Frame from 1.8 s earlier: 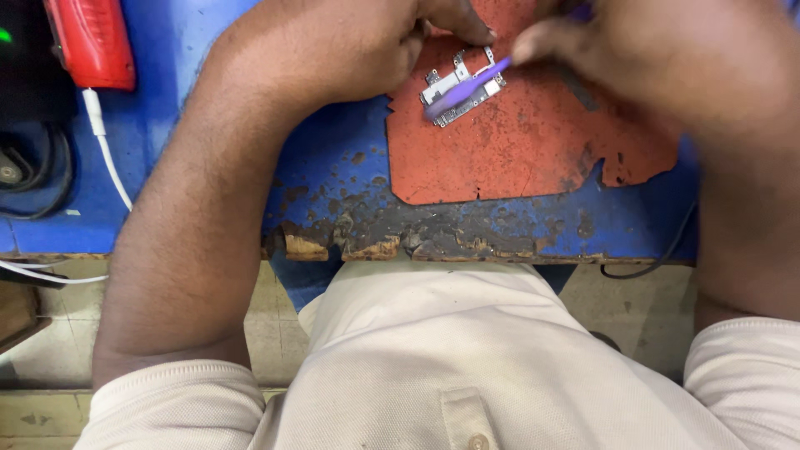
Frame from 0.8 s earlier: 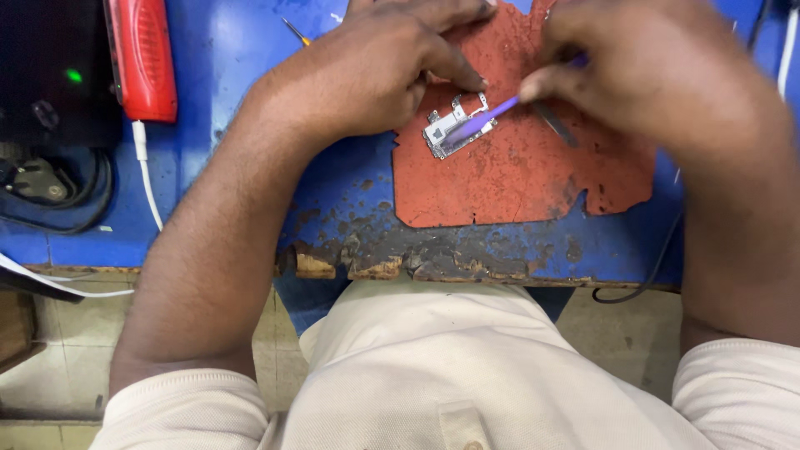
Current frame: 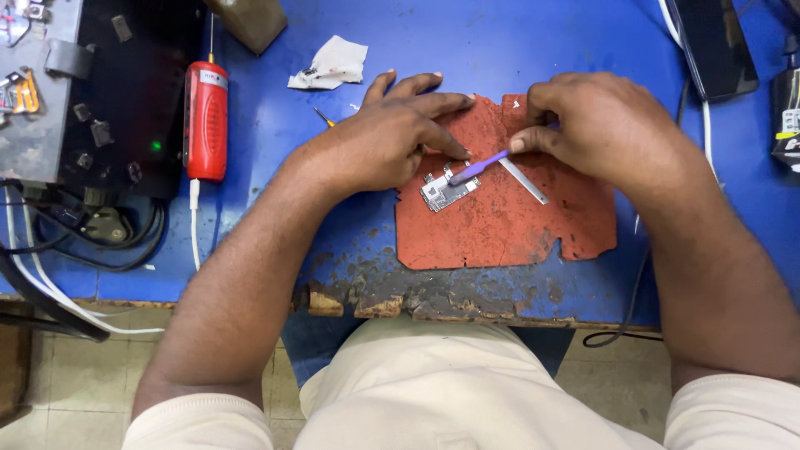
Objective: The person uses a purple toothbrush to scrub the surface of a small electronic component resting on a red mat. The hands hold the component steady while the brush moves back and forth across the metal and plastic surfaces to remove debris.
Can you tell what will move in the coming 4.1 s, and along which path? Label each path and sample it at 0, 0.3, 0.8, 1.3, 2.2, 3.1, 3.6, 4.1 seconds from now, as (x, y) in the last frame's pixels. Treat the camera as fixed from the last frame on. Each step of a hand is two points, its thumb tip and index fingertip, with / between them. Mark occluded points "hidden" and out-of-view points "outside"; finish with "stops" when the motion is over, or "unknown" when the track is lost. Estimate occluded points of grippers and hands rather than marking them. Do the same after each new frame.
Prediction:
purple toothbrush: (486, 164) (483, 168) (461, 185) (492, 164) (472, 187) (461, 186) (490, 176) (467, 200)
right hand: (509, 147)/(528, 124) (505, 153)/(521, 132) (484, 173)/(508, 147) (517, 149)/(539, 128) (499, 174)/(520, 146) (491, 178)/(516, 152) (520, 164)/(546, 143) (493, 190)/(519, 159)

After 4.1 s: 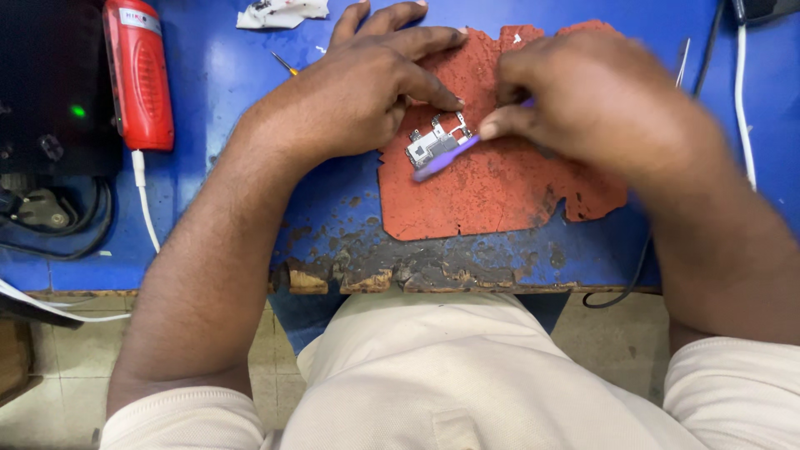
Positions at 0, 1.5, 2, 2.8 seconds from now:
purple toothbrush: (456, 153) (454, 132) (471, 122) (448, 143)
right hand: (487, 139)/(519, 98) (483, 116)/(514, 84) (498, 106)/(526, 74) (479, 131)/(509, 99)

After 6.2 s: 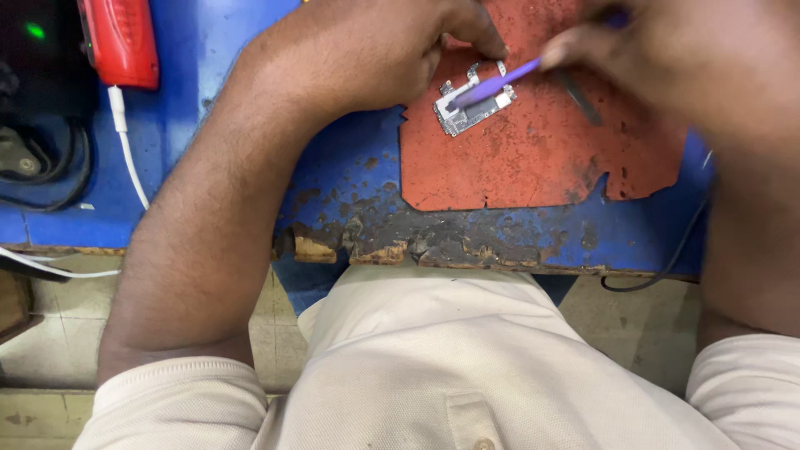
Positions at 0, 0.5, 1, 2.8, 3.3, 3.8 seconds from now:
purple toothbrush: hidden (510, 100) (498, 105) hidden hidden (495, 88)
left hand: (445, 64)/(497, 45) (441, 63)/(501, 47) (443, 59)/(500, 45) (436, 63)/(490, 49) (455, 51)/(510, 7) (459, 45)/(512, 7)

